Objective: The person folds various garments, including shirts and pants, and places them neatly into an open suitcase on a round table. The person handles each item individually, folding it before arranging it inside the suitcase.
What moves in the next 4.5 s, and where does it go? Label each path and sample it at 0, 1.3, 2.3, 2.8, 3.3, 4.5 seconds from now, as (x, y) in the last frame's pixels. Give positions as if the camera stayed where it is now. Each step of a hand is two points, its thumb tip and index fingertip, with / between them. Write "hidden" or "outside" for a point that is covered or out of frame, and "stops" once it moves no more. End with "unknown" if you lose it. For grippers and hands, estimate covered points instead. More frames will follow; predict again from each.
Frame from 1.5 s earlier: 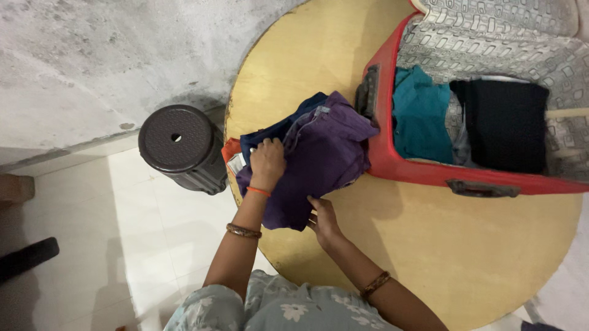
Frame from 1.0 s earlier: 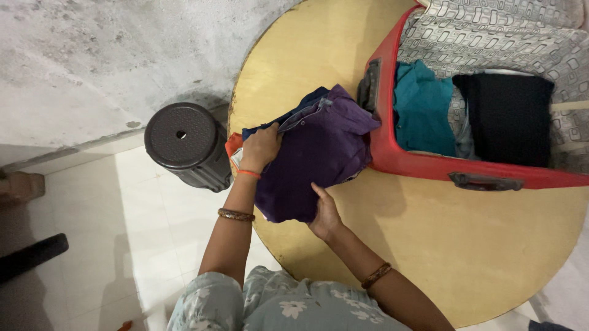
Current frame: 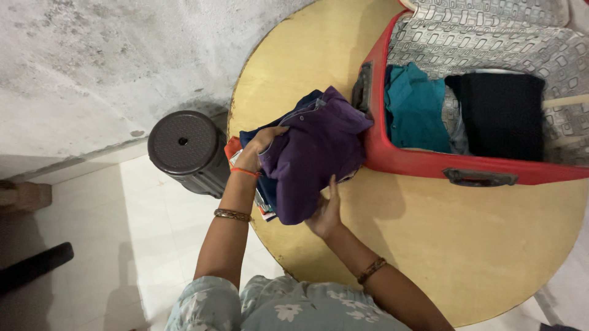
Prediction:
purple polo shirt: (315, 154) (391, 175) (507, 138) (467, 96) (446, 79) (409, 118)
left hand: (284, 130)/(292, 136) (383, 149)/(396, 126) (486, 97)/(480, 90) (435, 62)/(447, 70) (423, 66)/(413, 57) (391, 92)/(381, 89)
right hand: (332, 175)/(301, 176) (412, 195)/(428, 149) (562, 142)/(550, 101) (511, 79)/(492, 60) (483, 78)/(473, 51) (437, 92)/(435, 79)

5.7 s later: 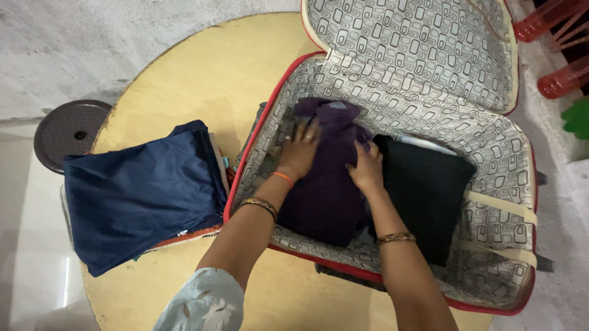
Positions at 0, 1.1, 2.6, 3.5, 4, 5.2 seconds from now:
shiny blue track pants: (143, 196) (143, 196) (143, 196) (152, 205) (132, 202) (148, 209)
left hand: (310, 147)/(320, 126) (322, 187)/(327, 175) (80, 192)/(73, 174) (111, 187)/(114, 175) (83, 178)/(91, 165) (132, 190)/(154, 172)
right hand: (347, 166)/(355, 143) (328, 202)/(333, 181) (138, 247)/(145, 223) (173, 237)/(181, 246) (144, 233)/(137, 226) (141, 257)/(178, 223)

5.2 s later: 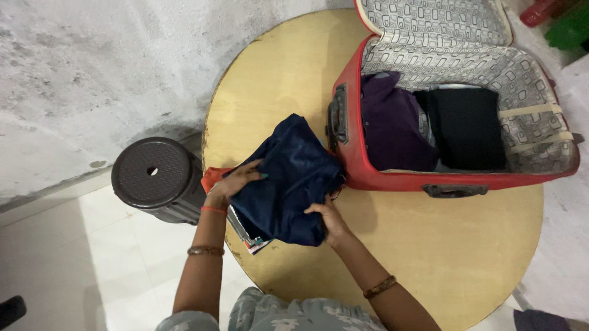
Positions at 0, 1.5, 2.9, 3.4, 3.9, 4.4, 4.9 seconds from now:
shiny blue track pants: (287, 182) (431, 192) (538, 79) (501, 67) (468, 109) (468, 115) (468, 107)
left hand: (260, 177)/(262, 164) (404, 177)/(411, 148) (513, 63)/(490, 52) (482, 68)/(470, 52) (443, 115)/(424, 102) (453, 94)/(434, 101) (439, 97)/(427, 80)
right hand: (308, 211)/(311, 186) (468, 215)/(456, 181) (581, 68)/(577, 67) (521, 68)/(519, 70) (495, 125)/(483, 116) (488, 95)/(493, 90) (484, 100)/(494, 89)

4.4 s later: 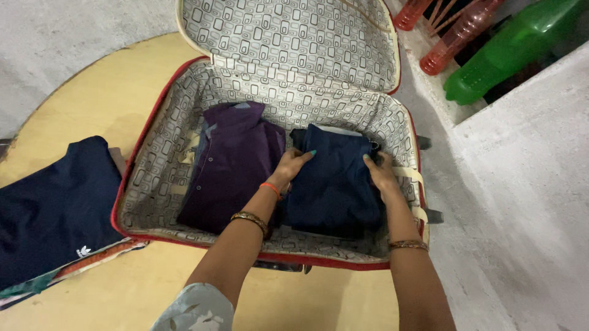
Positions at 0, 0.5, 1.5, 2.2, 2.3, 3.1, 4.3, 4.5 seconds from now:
shiny blue track pants: (333, 179) (337, 170) (339, 184) (336, 184) (335, 186) (340, 180) (300, 199) (300, 199)
left hand: (312, 153)/(304, 155) (309, 152)/(299, 131) (312, 182)/(316, 162) (309, 133)/(311, 127) (308, 131)/(309, 124) (326, 193)/(318, 152) (168, 257)/(167, 225) (103, 266)/(103, 228)
right hand: (364, 159)/(378, 153) (360, 163)/(380, 151) (364, 192)/(373, 173) (375, 151)/(379, 150) (374, 153)/(379, 149) (349, 216)/(367, 164) (175, 251)/(179, 222) (121, 261)/(119, 225)

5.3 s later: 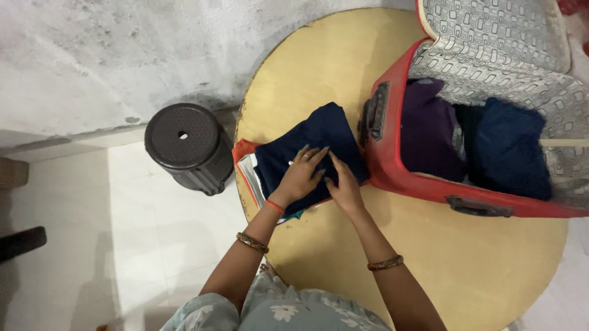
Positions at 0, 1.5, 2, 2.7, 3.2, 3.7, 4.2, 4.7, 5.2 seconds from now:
navy garment with white logo: (308, 156) (316, 170) (313, 166) (312, 169) (314, 171) (375, 176) (460, 202) (539, 218) outside
left hand: (320, 173)/(325, 147) (342, 130)/(330, 115) (330, 127)/(329, 122) (291, 172)/(296, 164) (304, 162)/(309, 149) (362, 168)/(373, 146) (450, 189)/(460, 175) (530, 204)/(532, 188) (569, 192)/(561, 179)
right hand: (327, 180)/(333, 153) (349, 188)/(351, 180) (332, 194)/(330, 197) (306, 198)/(324, 184) (334, 184)/(342, 169) (405, 195)/(406, 175) (493, 225)/(492, 202) (575, 238)/(565, 217) outside

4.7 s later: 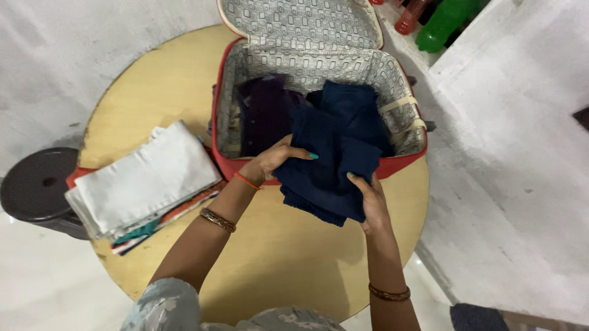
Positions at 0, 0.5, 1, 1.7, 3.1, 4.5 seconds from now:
navy garment with white logo: (327, 167) (371, 149) (379, 118) (356, 109) (352, 105) (352, 105)
left hand: (311, 158)/(320, 143) (344, 137)/(344, 128) (358, 104)/(361, 101) (347, 114)/(345, 112) (372, 140)/(377, 126) (364, 158)/(370, 134)
right hand: (351, 174)/(352, 159) (398, 146)/(394, 133) (407, 104)/(400, 100) (381, 113)/(383, 103) (362, 118)/(370, 93) (320, 96)/(325, 77)

